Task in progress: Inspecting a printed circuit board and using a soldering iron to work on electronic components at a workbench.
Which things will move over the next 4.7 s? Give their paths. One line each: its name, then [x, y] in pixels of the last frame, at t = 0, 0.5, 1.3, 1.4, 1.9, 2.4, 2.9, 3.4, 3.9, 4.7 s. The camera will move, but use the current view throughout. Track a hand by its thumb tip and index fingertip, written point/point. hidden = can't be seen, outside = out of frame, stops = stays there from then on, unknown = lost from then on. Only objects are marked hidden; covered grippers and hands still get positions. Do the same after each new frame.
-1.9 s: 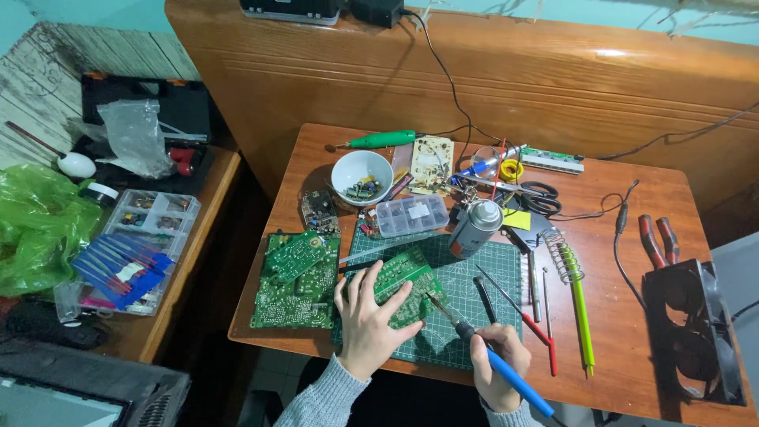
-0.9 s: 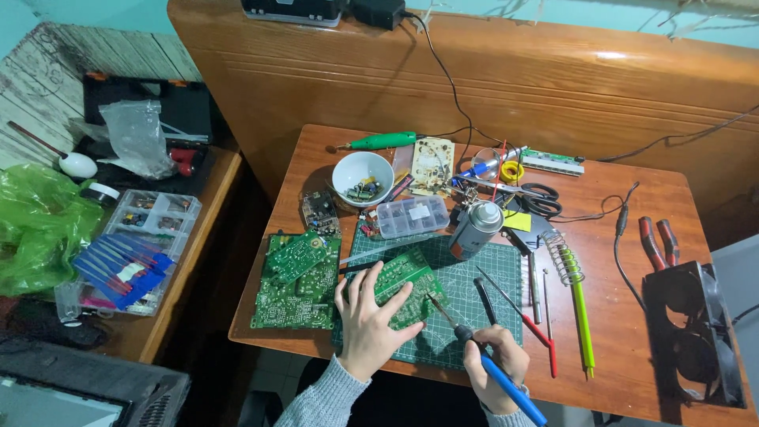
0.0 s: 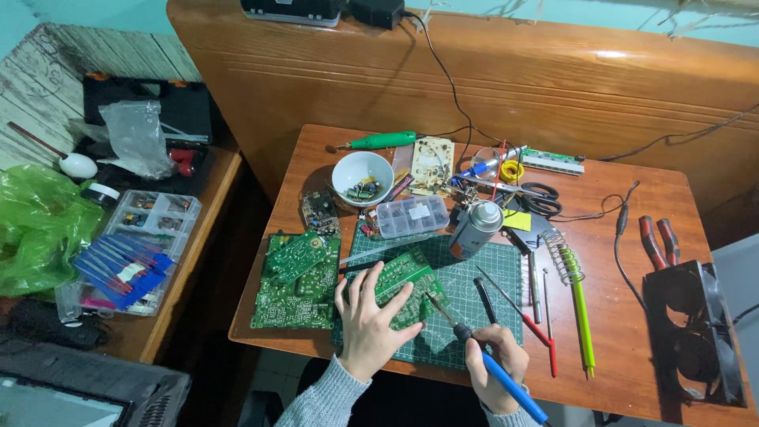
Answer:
blue-handled soldering iron: [489, 362] [490, 361] [491, 360] [493, 360] [487, 360] [490, 362] [492, 365] [494, 365] [501, 365] [504, 367]
left hand: [421, 323]/[410, 288] [421, 323]/[410, 288] [421, 323]/[411, 288] [420, 324]/[410, 288] [420, 325]/[411, 289] [421, 324]/[411, 288] [421, 324]/[410, 287] [424, 322]/[409, 284] [428, 327]/[404, 274] [408, 334]/[386, 273]
right hand: [470, 339]/[474, 340] [471, 338]/[476, 339] [474, 336]/[476, 339] [475, 336]/[478, 338] [467, 338]/[471, 337] [472, 339]/[475, 339] [476, 340]/[480, 341] [477, 341]/[481, 342] [488, 342]/[490, 345] [499, 344]/[496, 348]

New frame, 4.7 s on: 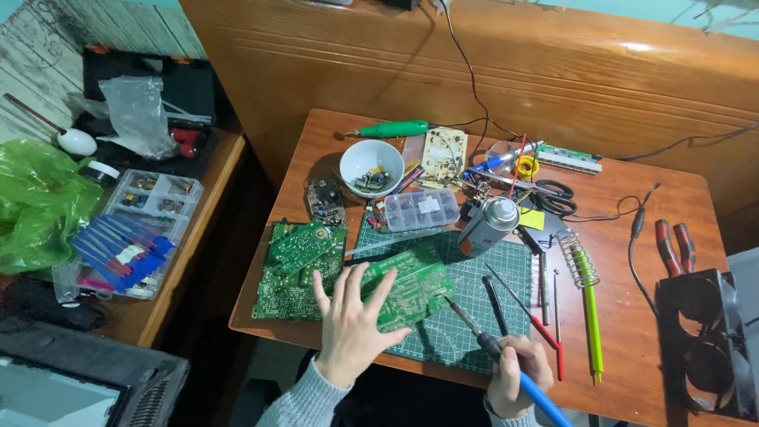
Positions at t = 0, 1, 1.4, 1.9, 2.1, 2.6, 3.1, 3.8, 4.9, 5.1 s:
blue-handled soldering iron: [512, 370] [501, 374] [501, 370] [504, 372] [500, 369] [501, 371] [500, 372] [499, 370] [524, 359] [524, 358]
green circuit board with tan component side: [404, 289] [423, 280] [423, 281] [424, 281] [423, 280] [423, 281] [424, 280] [423, 279] [429, 296] [430, 297]
left hand: [414, 330]/[393, 268] [425, 318]/[413, 268] [425, 316]/[414, 270] [424, 318]/[414, 271] [424, 317]/[415, 271] [423, 317]/[414, 272] [423, 317]/[414, 272] [424, 318]/[411, 273] [431, 336]/[407, 285] [431, 336]/[409, 285]
right hand: [508, 347]/[504, 350] [485, 344]/[487, 354] [485, 342]/[486, 352] [492, 343]/[493, 355] [485, 340]/[487, 352] [486, 342]/[489, 354] [483, 341]/[485, 352] [482, 341]/[482, 345] [525, 348]/[535, 345] [523, 343]/[534, 342]

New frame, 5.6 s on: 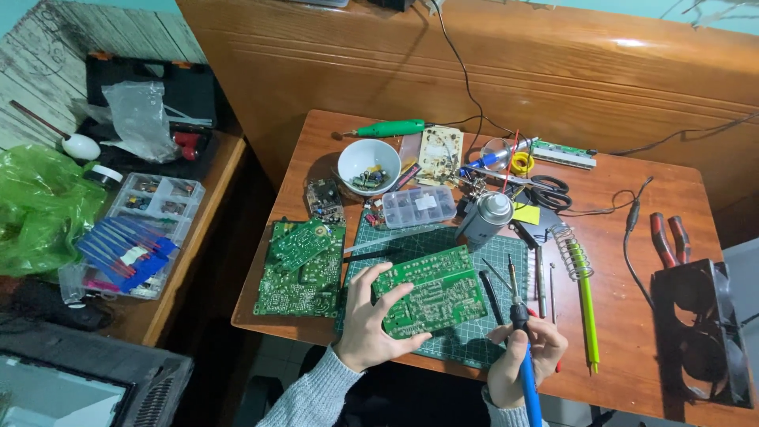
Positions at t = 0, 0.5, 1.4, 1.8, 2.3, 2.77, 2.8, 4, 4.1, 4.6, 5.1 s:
green circuit board with tan component side: [428, 293] [427, 293] [426, 291] [429, 292] [430, 293] [420, 280] [421, 280] [431, 288] [432, 287] [432, 285] [424, 272]
left hand: [428, 331]/[409, 284] [427, 332]/[407, 287] [426, 331]/[393, 293] [427, 332]/[405, 286] [426, 335]/[406, 278] [384, 300]/[427, 282] [385, 297]/[430, 283] [417, 303]/[421, 283] [416, 301]/[410, 280] [419, 303]/[411, 283] [424, 304]/[424, 280]
right hand: [521, 331]/[532, 326] [532, 345]/[532, 327] [511, 324]/[534, 324] [516, 325]/[536, 324] [520, 326]/[537, 323] [525, 329]/[541, 326] [524, 329]/[540, 326] [517, 329]/[537, 326] stops

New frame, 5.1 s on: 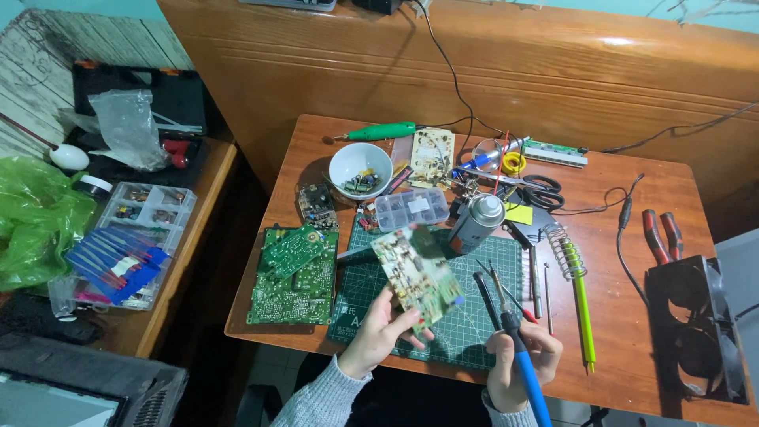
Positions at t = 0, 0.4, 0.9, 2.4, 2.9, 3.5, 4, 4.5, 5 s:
blue-handled soldering iron: [521, 352] [486, 352] [488, 357] [482, 369] stops
green circuit board with tan component side: [417, 276] [417, 262] [420, 260] [430, 269] [428, 268] [431, 269] [434, 271] [430, 269] [427, 266]
left hand: [418, 308]/[418, 284] [408, 300]/[394, 266] [408, 302]/[391, 264] [410, 307]/[401, 278] stops
right hand: [509, 334]/[525, 329] [461, 339]/[472, 325] [469, 336]/[480, 333] [464, 346]/[472, 346] stops

